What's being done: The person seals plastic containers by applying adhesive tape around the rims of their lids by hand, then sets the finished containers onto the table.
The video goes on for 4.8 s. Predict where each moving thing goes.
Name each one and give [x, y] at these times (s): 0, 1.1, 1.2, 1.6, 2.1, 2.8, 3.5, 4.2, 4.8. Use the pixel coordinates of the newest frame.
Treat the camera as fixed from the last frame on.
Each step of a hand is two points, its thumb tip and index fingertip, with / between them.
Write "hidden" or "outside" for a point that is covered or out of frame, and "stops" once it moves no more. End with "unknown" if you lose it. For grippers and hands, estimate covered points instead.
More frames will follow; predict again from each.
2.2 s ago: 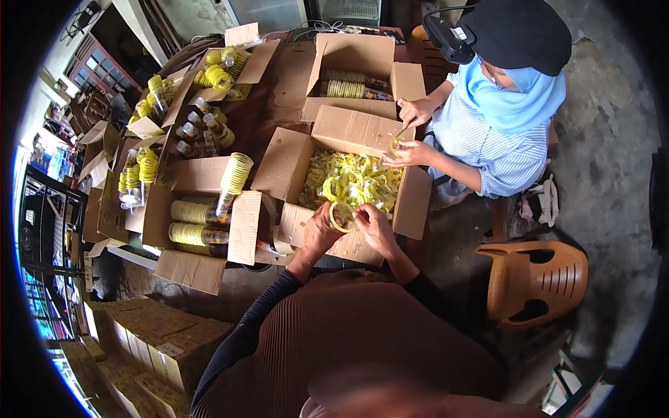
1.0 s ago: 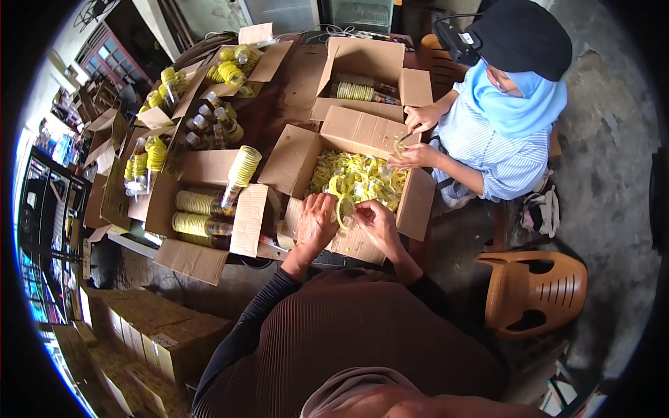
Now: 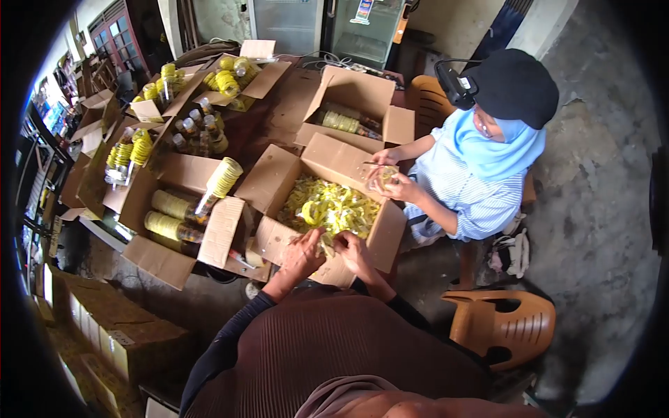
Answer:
clear plastic cup with yellow rim: [323, 245] [314, 244] [318, 243] [329, 242] [296, 235] [317, 233] [284, 237] [271, 234] [289, 233]
left hand: [322, 250]/[323, 227] [311, 245]/[309, 216] [315, 243]/[321, 222] [329, 250]/[331, 246] [302, 234]/[301, 227] [325, 251]/[313, 214] [298, 255]/[294, 228] [279, 253]/[278, 226] [296, 251]/[295, 224]
right hand: [335, 239]/[337, 239] [328, 244]/[331, 244] [329, 245]/[334, 244] [343, 241]/[348, 242] [356, 238]/[358, 238] [317, 260]/[311, 247] [364, 274]/[365, 274] [364, 276]/[367, 278] [362, 292]/[369, 293]

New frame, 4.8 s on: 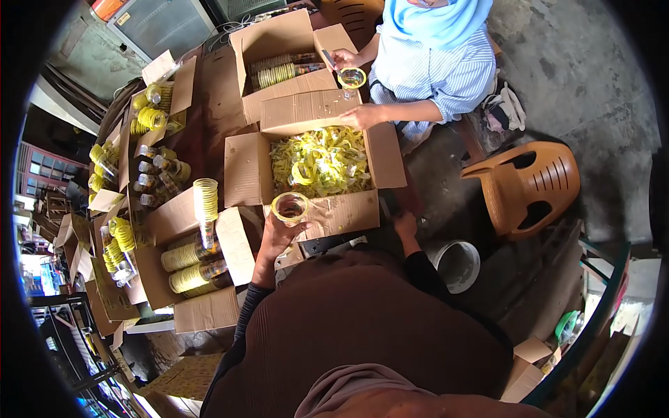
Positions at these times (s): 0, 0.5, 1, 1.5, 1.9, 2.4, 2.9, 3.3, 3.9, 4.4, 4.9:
clear plastic cup with yellow rim: [294, 210] [301, 210] [283, 224] [282, 251] [301, 258] [359, 265] [385, 270] [392, 273] stops
small knife: hidden [389, 213] [391, 213] [314, 253] [339, 262] [395, 260] [414, 261] [417, 261] [418, 263] [418, 250] [429, 265]
left hand: [310, 223]/[294, 198] [312, 221]/[297, 195] [296, 235]/[279, 211] [293, 266]/[276, 236] [311, 270]/[292, 247] [369, 275]/[355, 253] [394, 279]/[380, 257] [400, 279]/[389, 259] [398, 276]/[389, 251] [396, 276]/[389, 249] [402, 275]/[386, 252]
right hand: [391, 215]/[398, 212] [395, 218]/[401, 216] [395, 222]/[398, 220] [328, 263]/[326, 256] [340, 267]/[339, 264] [400, 267]/[400, 263] [424, 270]/[427, 265] [426, 271]/[428, 267] [423, 270]/[426, 266] [427, 259]/[427, 251] [439, 269]/[435, 266]

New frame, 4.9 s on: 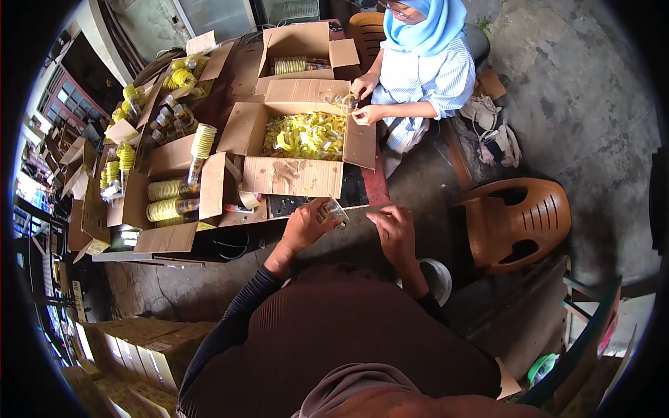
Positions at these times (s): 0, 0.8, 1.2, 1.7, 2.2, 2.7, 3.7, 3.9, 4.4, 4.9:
clear plastic cup with yellow rim: [330, 214] [331, 226] [335, 225] [326, 217] [301, 204] [257, 162] [199, 111] [207, 112] [202, 136] [173, 124]
stack of yellow-rimmed plastic cups: [200, 152] [200, 152] [200, 152] [200, 152] [200, 152] [200, 152] [200, 152] [200, 152] [200, 152] [180, 137]
small knife: [366, 211] [350, 221] [354, 208] [343, 208] [340, 191] [361, 196] hidden hidden hidden hidden
left hand: [339, 220]/[329, 196] [337, 235]/[324, 216] [334, 239]/[329, 216] [325, 234]/[319, 206] [300, 218]/[291, 193] [255, 166]/[247, 144] [203, 113]/[191, 97] [207, 116]/[201, 99] [205, 141]/[196, 119] [183, 127]/[166, 113]
right hand: [376, 219]/[371, 212] [367, 222]/[365, 217] [363, 217]/[362, 211] [359, 214]/[357, 208] [348, 196]/[348, 192] [359, 198]/[361, 196] [351, 190]/[354, 188] [355, 193]/[358, 190] [361, 193]/[363, 190] [364, 184]/[368, 179]

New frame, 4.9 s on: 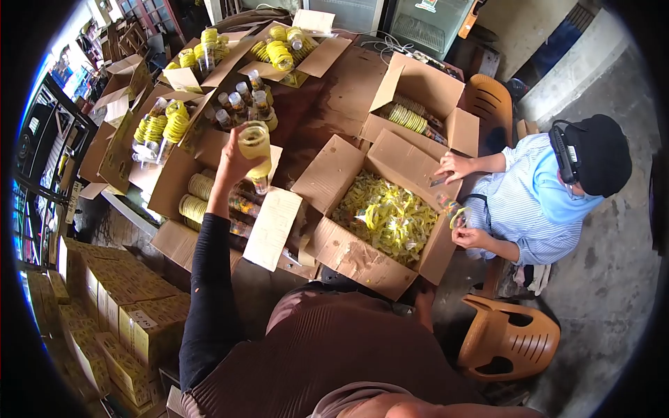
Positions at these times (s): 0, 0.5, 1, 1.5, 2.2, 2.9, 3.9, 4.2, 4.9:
clear plastic cup with yellow rim: [253, 137] [222, 149] [254, 157] [277, 171] stops
stack of yellow-rimmed plastic cups: [257, 162] [234, 165] [254, 172] [267, 182] stops
clear plastic cup with yellow rim: [375, 217] [375, 217] [375, 217] [375, 217] [370, 217] [375, 193] [356, 182] [349, 208] [361, 265]
left hand: [265, 153]/[249, 122] [238, 160]/[218, 145] [262, 177]/[246, 132] [354, 212]/[359, 189] [375, 226]/[375, 198] [373, 203]/[368, 178] [352, 182]/[356, 163] [346, 205]/[352, 189] [350, 285]/[367, 244]
right hand: [418, 285]/[424, 280] [415, 286]/[419, 281] [411, 287]/[415, 282] [408, 288]/[410, 284] [412, 285]/[416, 281] [408, 284]/[410, 281] [405, 297]/[408, 293] [404, 288]/[409, 287] [370, 259]/[380, 254]

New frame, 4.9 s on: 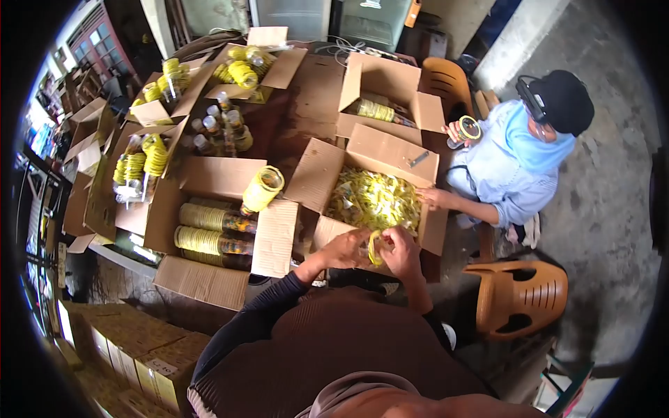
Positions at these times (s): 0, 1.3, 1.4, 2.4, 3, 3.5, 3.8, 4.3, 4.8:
clear plastic cup with yellow rim: [371, 248] [377, 242] [378, 240] [372, 240] [383, 252] [391, 248] [395, 243] [376, 248] [372, 221]
left hand: [367, 267]/[370, 228] [378, 252]/[377, 230] [380, 251]/[374, 225] [369, 254]/[373, 226] [386, 271]/[391, 247] [402, 263]/[394, 248] [394, 257]/[398, 236] [383, 256]/[386, 236] [371, 234]/[374, 202]
right hand: [377, 241]/[385, 233] [378, 218]/[381, 220] [383, 207]/[382, 208] [380, 235]/[390, 229] [387, 246]/[391, 239] [396, 243]/[400, 237] [397, 231]/[402, 227] [429, 196]/[424, 201] [406, 211]/[414, 203]

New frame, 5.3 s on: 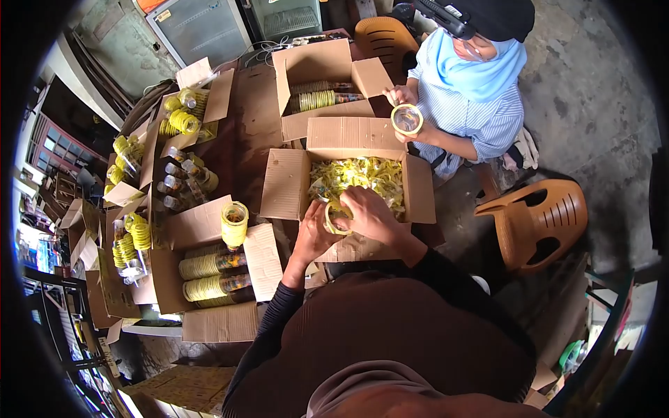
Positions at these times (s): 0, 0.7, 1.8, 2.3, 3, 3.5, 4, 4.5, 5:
clear plastic cup with yellow rim: [338, 218] [355, 213] [332, 216] [338, 227] [359, 216] [354, 215] [351, 228] [352, 226] [326, 217]
left hand: [344, 232]/[330, 201] [358, 228]/[356, 206] [337, 227]/[320, 208] [352, 244]/[343, 214] [369, 218]/[351, 204] [362, 224]/[347, 202] [356, 242]/[351, 217] [357, 233]/[343, 215] [340, 228]/[322, 207]
right hand: [337, 212]/[347, 201] [349, 203]/[354, 197] [341, 199]/[349, 194] [338, 219]/[339, 209] [354, 197]/[360, 194] [363, 186]/[366, 182] [346, 207]/[348, 205] [355, 192]/[349, 190] [374, 185]/[383, 186]

